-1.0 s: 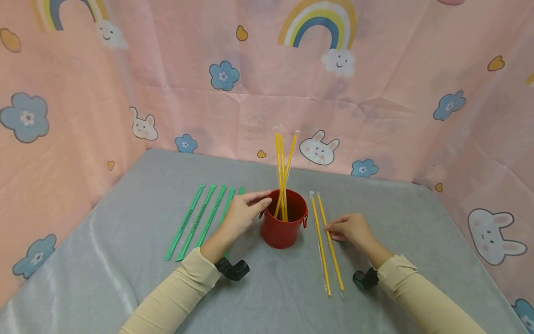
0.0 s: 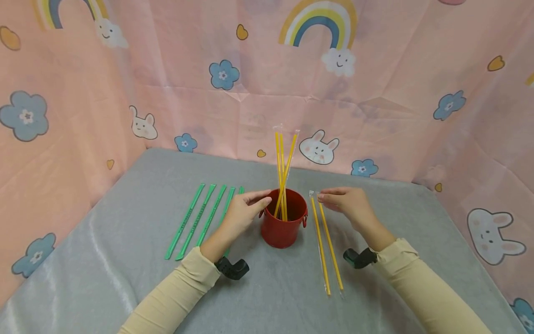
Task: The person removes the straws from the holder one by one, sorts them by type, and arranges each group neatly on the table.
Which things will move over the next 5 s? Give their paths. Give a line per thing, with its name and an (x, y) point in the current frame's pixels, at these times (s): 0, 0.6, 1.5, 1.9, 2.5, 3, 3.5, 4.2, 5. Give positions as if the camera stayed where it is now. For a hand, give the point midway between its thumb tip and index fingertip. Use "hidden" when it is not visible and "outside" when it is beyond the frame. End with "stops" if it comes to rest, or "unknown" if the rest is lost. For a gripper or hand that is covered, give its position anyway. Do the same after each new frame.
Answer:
yellow wrapped straw: (286, 175) (286, 175) (286, 175) (286, 175) (286, 175) (292, 172) (300, 171) (316, 165) (352, 157)
right hand: (326, 192) (314, 173) (299, 167) (294, 167) (292, 169) (300, 164) (308, 161) (328, 150) (368, 141)

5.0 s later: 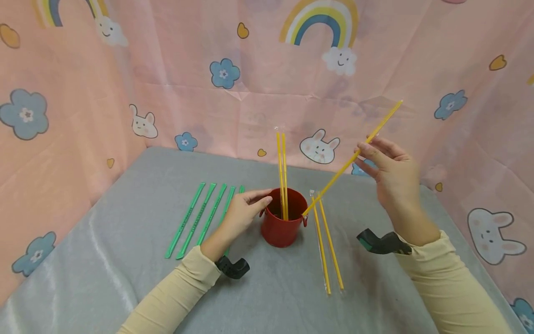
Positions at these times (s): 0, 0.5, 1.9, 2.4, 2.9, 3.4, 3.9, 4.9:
yellow wrapped straw: (354, 157) (360, 173) (348, 230) (344, 236) (343, 238) (342, 240) (340, 241) (340, 247)
right hand: (369, 140) (373, 152) (348, 202) (343, 210) (341, 213) (340, 215) (339, 216) (340, 189)

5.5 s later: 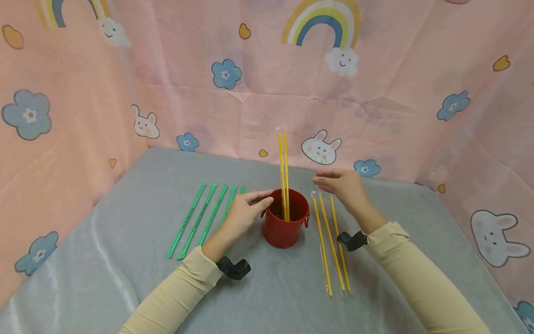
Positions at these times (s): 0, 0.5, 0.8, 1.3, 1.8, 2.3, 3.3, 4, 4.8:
yellow wrapped straw: (287, 176) (287, 176) (287, 176) (287, 176) (287, 176) (291, 175) (304, 169) (316, 161) (349, 151)
right hand: (320, 175) (309, 172) (302, 171) (295, 171) (293, 172) (297, 167) (311, 157) (326, 147) (359, 141)

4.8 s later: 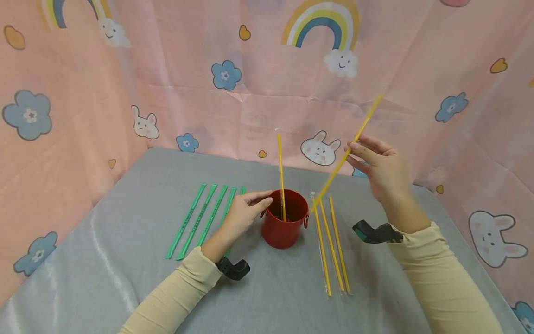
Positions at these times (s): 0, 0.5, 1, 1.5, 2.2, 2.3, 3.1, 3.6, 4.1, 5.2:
yellow wrapped straw: (348, 152) (361, 167) (366, 185) (361, 210) (355, 234) (355, 236) (351, 241) (350, 242) (355, 255) (355, 255)
right hand: (357, 142) (370, 151) (374, 171) (362, 191) (358, 214) (357, 216) (353, 224) (352, 224) (355, 204) (312, 177)

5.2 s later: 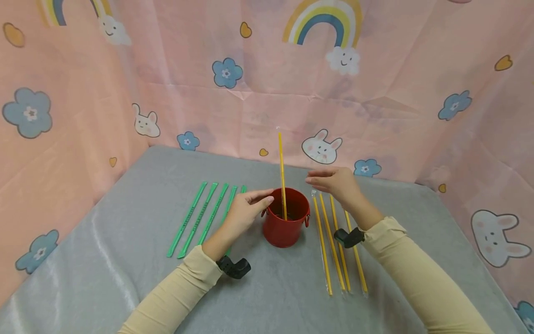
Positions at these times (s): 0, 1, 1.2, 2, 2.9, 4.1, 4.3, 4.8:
yellow wrapped straw: (283, 176) (283, 176) (283, 176) (293, 168) (314, 156) (361, 160) (362, 168) (362, 192)
right hand: (313, 176) (290, 174) (289, 174) (298, 161) (320, 147) (366, 150) (366, 159) (366, 178)

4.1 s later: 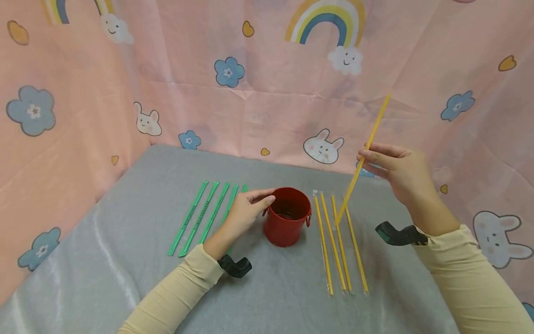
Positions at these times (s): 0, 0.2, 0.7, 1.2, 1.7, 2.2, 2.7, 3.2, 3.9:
yellow wrapped straw: (363, 160) (364, 168) (364, 192) (367, 213) (370, 223) (370, 234) (370, 240) (367, 243) hidden
right hand: (368, 150) (369, 159) (368, 178) (368, 193) (372, 204) (372, 216) (371, 220) (367, 225) unknown

